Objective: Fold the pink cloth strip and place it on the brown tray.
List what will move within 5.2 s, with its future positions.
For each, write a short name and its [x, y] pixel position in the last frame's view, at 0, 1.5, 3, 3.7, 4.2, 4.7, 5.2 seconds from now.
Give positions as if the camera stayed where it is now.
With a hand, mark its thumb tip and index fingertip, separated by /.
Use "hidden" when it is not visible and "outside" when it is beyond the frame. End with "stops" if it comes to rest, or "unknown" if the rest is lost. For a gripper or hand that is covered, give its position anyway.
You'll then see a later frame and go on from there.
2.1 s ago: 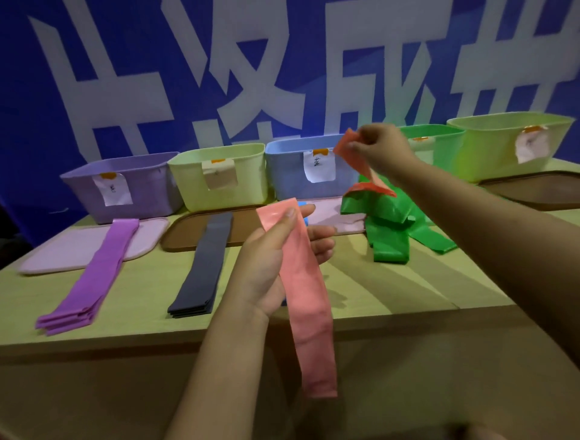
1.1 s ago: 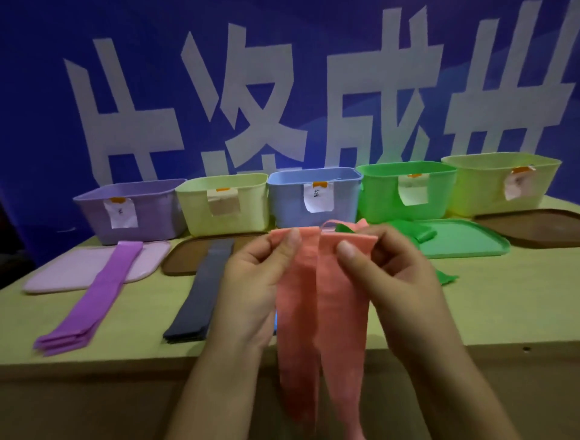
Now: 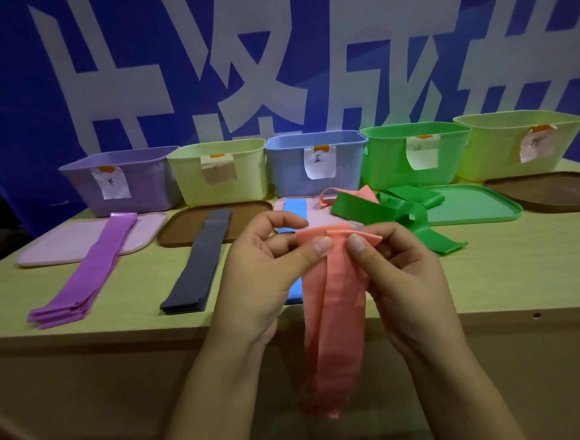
stack of pink cloth strips: [314, 313] [347, 315] [335, 315] [327, 336] [322, 307] [318, 320] [317, 286]
left hand: [330, 246]/[309, 223] [331, 240]/[333, 228] [320, 259]/[319, 249] unknown
right hand: [347, 246]/[348, 242] [349, 241]/[354, 239] [340, 249]/[355, 249] [328, 234]/[350, 233] [327, 271]/[290, 263] [318, 264]/[266, 305] [300, 283]/[280, 317]

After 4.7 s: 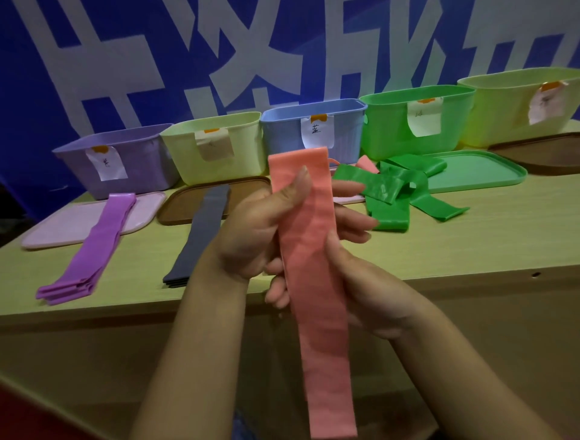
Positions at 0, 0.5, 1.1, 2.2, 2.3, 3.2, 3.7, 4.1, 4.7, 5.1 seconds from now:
stack of pink cloth strips: [315, 281] [314, 250] [307, 261] [296, 256] [301, 256] [284, 258] [300, 265] [289, 271] [300, 265] [303, 244]
pink cloth strip: [366, 164] [366, 164] [366, 164] [366, 164] [366, 164] [366, 164] [366, 164] [354, 165] [363, 90] [366, 97]
green cloth strip: [370, 183] [370, 183] [370, 183] [370, 183] [370, 183] [370, 183] [370, 183] [370, 183] [375, 138] [363, 178]
left hand: [305, 172]/[360, 189] [323, 165]/[333, 186] [297, 156]/[337, 180] [284, 151]/[314, 170] [287, 150]/[318, 169] [261, 162]/[287, 178] [286, 182]/[313, 198] [279, 192]/[304, 208] [285, 185]/[308, 197] [292, 174]/[313, 185]
right hand: [313, 226]/[264, 270] [296, 247]/[279, 281] [330, 259]/[269, 286] [298, 337]/[294, 364] [302, 339]/[297, 370] [317, 337]/[320, 328] [349, 166]/[351, 156] [359, 161]/[366, 163] [382, 35]/[381, 30] [376, 55]/[376, 53]

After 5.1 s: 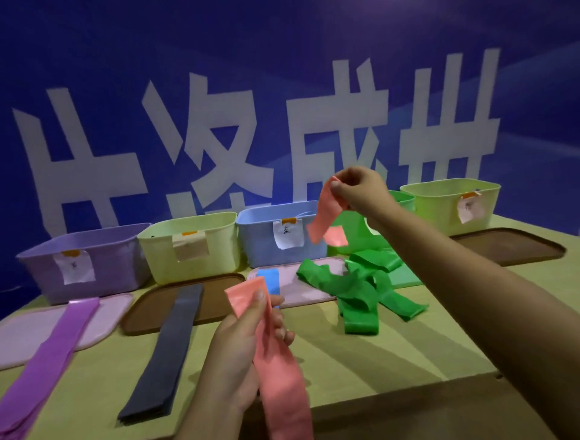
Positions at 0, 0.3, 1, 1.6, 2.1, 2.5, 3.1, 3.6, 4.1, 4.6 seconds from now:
stack of pink cloth strips: [276, 363] [290, 349] [287, 393] [298, 405] outside [284, 398] [304, 399] [339, 417] [323, 424] [339, 425]
pink cloth strip: [326, 213] [322, 217] [346, 360] outside outside outside [315, 432] outside outside outside
left hand: [265, 289]/[284, 299] [268, 267]/[286, 276] [297, 315]/[297, 324] [331, 346]/[334, 351] [331, 383]/[327, 386] [280, 310]/[301, 318] [320, 332]/[318, 315] [310, 324]/[333, 326] [300, 331]/[328, 336] [334, 360]/[334, 344]
right hand: [330, 182]/[330, 181] [327, 168]/[323, 172] [392, 355]/[390, 357] [362, 370]/[361, 351] [339, 367]/[334, 362] [358, 358]/[360, 347] [329, 359]/[343, 347] [340, 341]/[350, 332] [336, 341]/[343, 333] [334, 344]/[341, 337]

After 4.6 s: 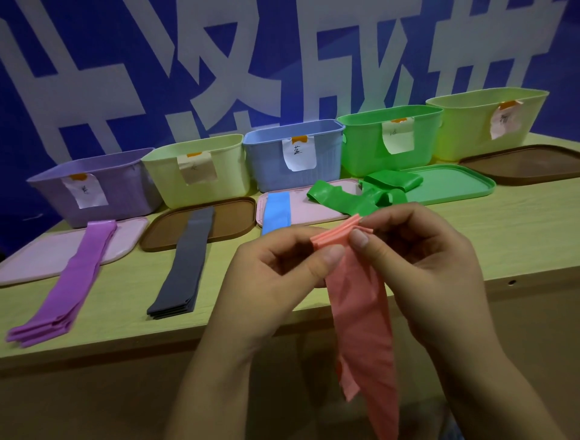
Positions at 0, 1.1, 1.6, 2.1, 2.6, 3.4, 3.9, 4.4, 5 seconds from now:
stack of pink cloth strips: [353, 308] [347, 328] [347, 330] [339, 322] [326, 326] [334, 323] [328, 324] [333, 329] [329, 335]
left hand: [351, 252]/[352, 237] [324, 261]/[324, 244] [317, 255]/[311, 242] [325, 251]/[321, 241] [316, 244]/[311, 246] [320, 247]/[308, 248] [317, 251]/[311, 242] [324, 253]/[318, 238] [319, 252]/[329, 223]
right hand: [351, 239]/[358, 231] [347, 265]/[365, 257] [342, 258]/[361, 227] [342, 260]/[344, 244] [330, 275]/[334, 240] [351, 245]/[343, 221] [354, 254]/[358, 223] [355, 252]/[356, 225] [348, 257]/[354, 233]

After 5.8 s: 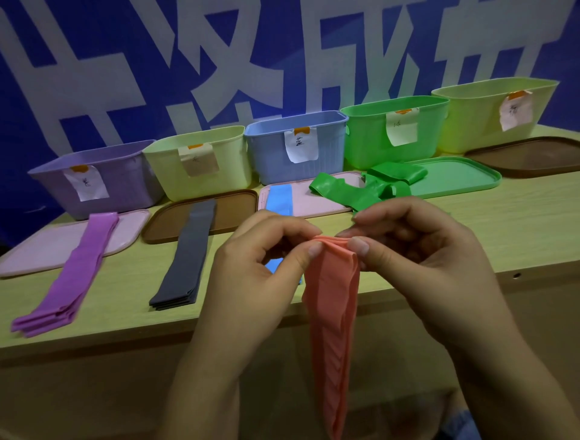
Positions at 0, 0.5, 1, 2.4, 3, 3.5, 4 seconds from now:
stack of pink cloth strips: [331, 327] [338, 311] [329, 342] [296, 275] [296, 292] stops
left hand: [318, 243]/[325, 236] [318, 256]/[318, 258] [348, 271]/[351, 266] [284, 211]/[319, 218] [274, 200]/[315, 214] [271, 198]/[313, 215] [273, 190]/[314, 207]
right hand: [347, 243]/[357, 223] [345, 247]/[349, 222] [315, 236]/[327, 214] [324, 288]/[329, 292] [305, 318]/[314, 321] [307, 316]/[328, 333] [308, 321]/[334, 335]

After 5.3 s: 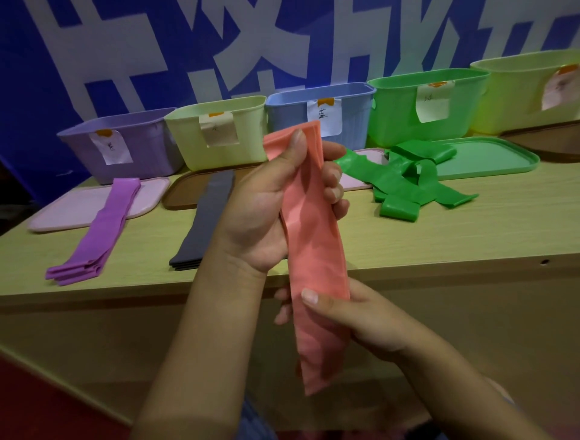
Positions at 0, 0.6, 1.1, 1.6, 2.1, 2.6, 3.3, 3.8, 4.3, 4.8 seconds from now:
stack of pink cloth strips: [315, 254] [311, 246] [309, 247] [304, 243] [294, 243] [319, 279] [487, 250] outside outside outside
left hand: [307, 138]/[350, 157] [298, 124]/[334, 142] [291, 111]/[325, 127] [290, 127]/[322, 143] [272, 137]/[297, 157] [317, 163]/[342, 188] [519, 126]/[530, 135] outside outside outside
right hand: [301, 295]/[282, 298] [303, 298]/[281, 310] [307, 317]/[285, 321] [304, 321]/[298, 348] [307, 313]/[316, 339] [323, 342]/[323, 287] [477, 174]/[466, 176] outside outside outside

